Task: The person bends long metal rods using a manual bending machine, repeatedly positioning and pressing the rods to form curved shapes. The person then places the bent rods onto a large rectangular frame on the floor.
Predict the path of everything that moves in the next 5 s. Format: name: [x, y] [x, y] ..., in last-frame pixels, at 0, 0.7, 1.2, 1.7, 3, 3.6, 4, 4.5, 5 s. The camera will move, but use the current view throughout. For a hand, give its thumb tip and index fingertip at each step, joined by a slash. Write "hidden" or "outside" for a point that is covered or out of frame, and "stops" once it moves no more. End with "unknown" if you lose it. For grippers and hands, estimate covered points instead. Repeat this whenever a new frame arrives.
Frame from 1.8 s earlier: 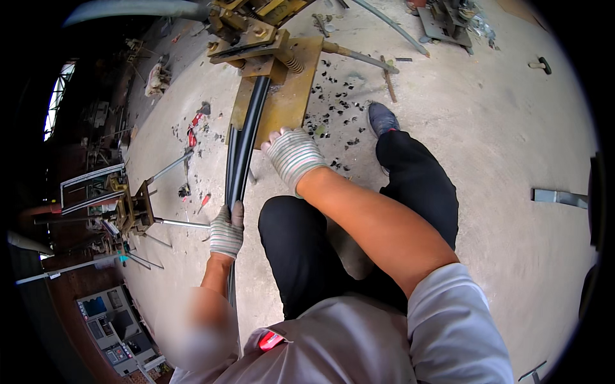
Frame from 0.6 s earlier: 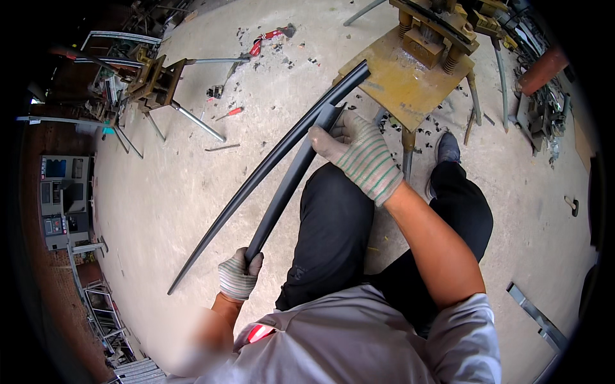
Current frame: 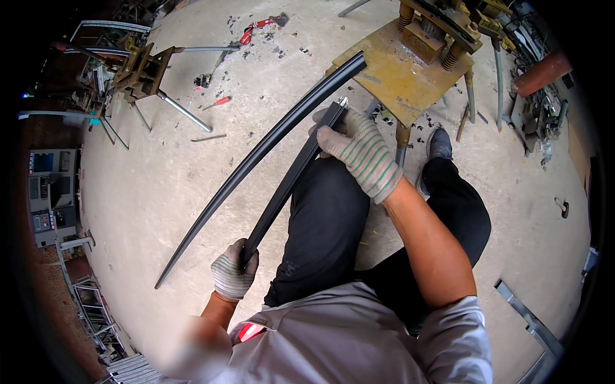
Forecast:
long black metal rod: [280, 197] [285, 185] [288, 213] [301, 185] stops
long black metal rod: [244, 168] [244, 168] [244, 168] [266, 148] [346, 115] [356, 108] [357, 106] stops
left hand: [254, 253]/[244, 240] [263, 241]/[254, 231] [288, 223]/[282, 216] [257, 162]/[240, 143] [282, 165]/[269, 166] [291, 155]/[276, 155] [292, 157]/[278, 156] [294, 160]/[279, 161] [295, 164]/[279, 164]
right hand: [315, 130]/[315, 119] [333, 123]/[340, 122] [329, 143]/[336, 134] [323, 141]/[331, 135] [356, 77]/[379, 72] [362, 78]/[383, 71] [363, 77]/[384, 71] [366, 79]/[385, 69] [368, 80]/[386, 71]

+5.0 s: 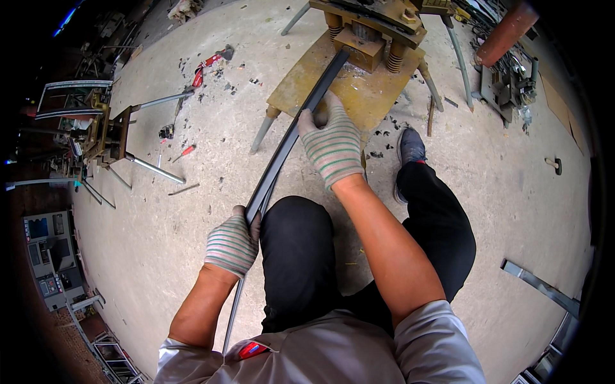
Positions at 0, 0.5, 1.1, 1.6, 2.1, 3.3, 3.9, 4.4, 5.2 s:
long black metal rod: [259, 194] [257, 193] [263, 193] [270, 191] [270, 181] [282, 176] [264, 167] [260, 173] [261, 173]
left hand: [256, 217]/[242, 219] [253, 215]/[238, 215] [256, 234]/[240, 224] [253, 260]/[242, 257] [250, 264]/[239, 261] [260, 272]/[250, 268] [236, 262]/[226, 259] [234, 253]/[224, 255] [236, 254]/[225, 258]
right hand: [306, 113]/[326, 94] [280, 128]/[307, 129] [286, 131]/[298, 142] [291, 133]/[311, 140] [289, 133]/[308, 143] [299, 137]/[307, 148] [288, 128]/[293, 144] [282, 134]/[286, 152] [282, 136]/[285, 155]

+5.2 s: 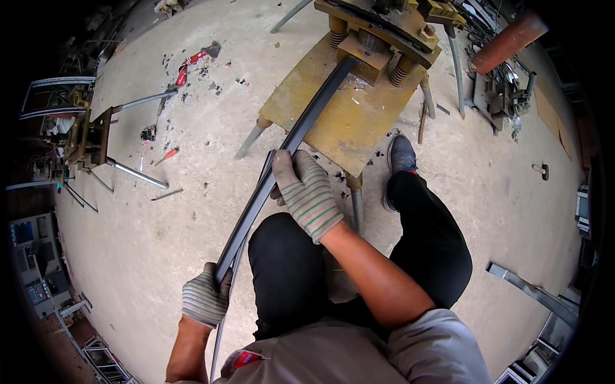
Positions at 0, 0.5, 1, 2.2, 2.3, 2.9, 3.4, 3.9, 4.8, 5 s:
long black metal rod: [257, 200] [257, 201] [255, 198] [253, 188] [252, 189] [251, 191] [254, 189] [254, 192] [252, 187] [253, 186]
left hand: [228, 272]/[217, 276] [229, 274]/[218, 280] [227, 270]/[215, 273] [221, 260]/[209, 264] [222, 261]/[210, 265] [223, 264]/[210, 270] [225, 263]/[213, 268] [226, 261]/[215, 266] [221, 259]/[209, 268] [222, 261]/[210, 270]
right hand: [276, 153]/[278, 172] [272, 154]/[272, 170] [268, 150]/[267, 165] [327, 67]/[311, 81] [326, 66]/[312, 82] [321, 67]/[304, 84] [321, 66]/[307, 82] [326, 65]/[314, 80] [322, 82]/[319, 104] [296, 103]/[304, 125]

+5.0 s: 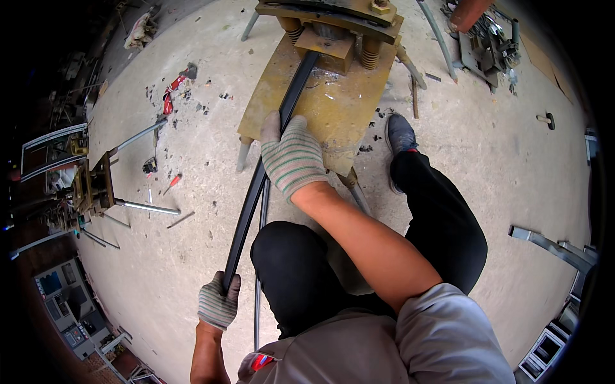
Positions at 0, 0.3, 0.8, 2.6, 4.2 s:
long black metal rod: [250, 204] [251, 200] [253, 196] [243, 245] [258, 289]
left hand: [238, 277]/[229, 287] [238, 271]/[228, 280] [245, 268]/[231, 270] unknown
right hand: [270, 114]/[286, 132] [274, 108]/[291, 126] [273, 121]/[295, 137] [246, 210]/[261, 197] [100, 190]/[128, 210]

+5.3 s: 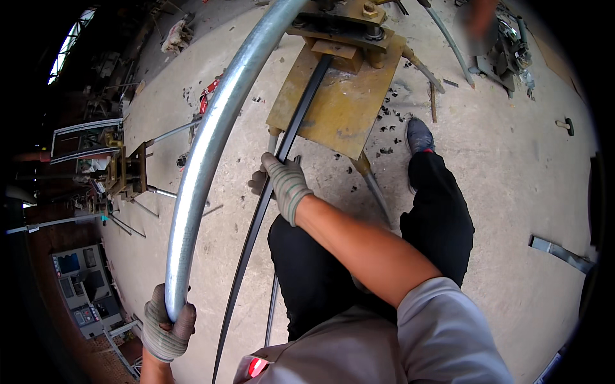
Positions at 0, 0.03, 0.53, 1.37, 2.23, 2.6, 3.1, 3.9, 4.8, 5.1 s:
long black metal rod: [259, 211] [260, 210] [260, 203] [238, 264] [291, 120] [285, 153] [284, 148] [288, 142] [294, 131] [298, 128]
silver pipe lever handle: [204, 154] [204, 154] [196, 142] [205, 150] [213, 110] [192, 91] [177, 90] [167, 81] [155, 74] [160, 68]
left hand: [193, 304]/[183, 293] [193, 305]/[183, 294] [185, 319]/[178, 297] [188, 290]/[167, 274] [308, 100]/[298, 101] [325, 67]/[323, 86] [328, 61]/[327, 85] [328, 60]/[325, 84] [324, 59]/[322, 84] [323, 59]/[322, 84]
right hand: [264, 154]/[265, 167] [264, 153]/[263, 166] [268, 144]/[268, 161] [134, 202]/[150, 165] [168, 235]/[170, 205] [161, 243]/[155, 214] [156, 252]/[145, 221] [153, 257]/[139, 225] [154, 262]/[139, 231] [162, 261]/[149, 230]

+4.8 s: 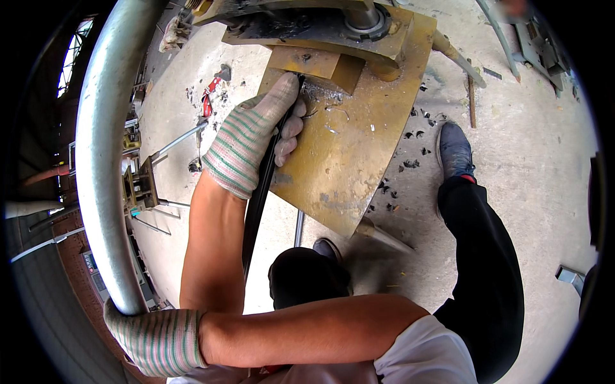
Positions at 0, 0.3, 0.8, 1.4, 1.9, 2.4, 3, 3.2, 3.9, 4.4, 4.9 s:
long black metal rod: [255, 211] [259, 207] [259, 219] [259, 218] [263, 195] [261, 211] [248, 247] [246, 242] [248, 236] [253, 230] [263, 216]
silver pipe lever handle: [100, 144] [100, 138] [141, 129] [141, 136] hidden hidden hidden hidden hidden hidden hidden
left hand: [298, 73]/[304, 110] [296, 74]/[304, 111] [308, 71]/[309, 107] [309, 71]/[308, 106] [309, 67]/[313, 100] [306, 68]/[308, 101] [309, 67]/[308, 102] [303, 73]/[304, 107] [307, 70]/[308, 103] [305, 70]/[306, 106] [312, 66]/[314, 103]
right hand: [146, 339]/[129, 313] [151, 343]/[136, 315] [152, 326]/[143, 297] [111, 318]/[124, 297] unknown

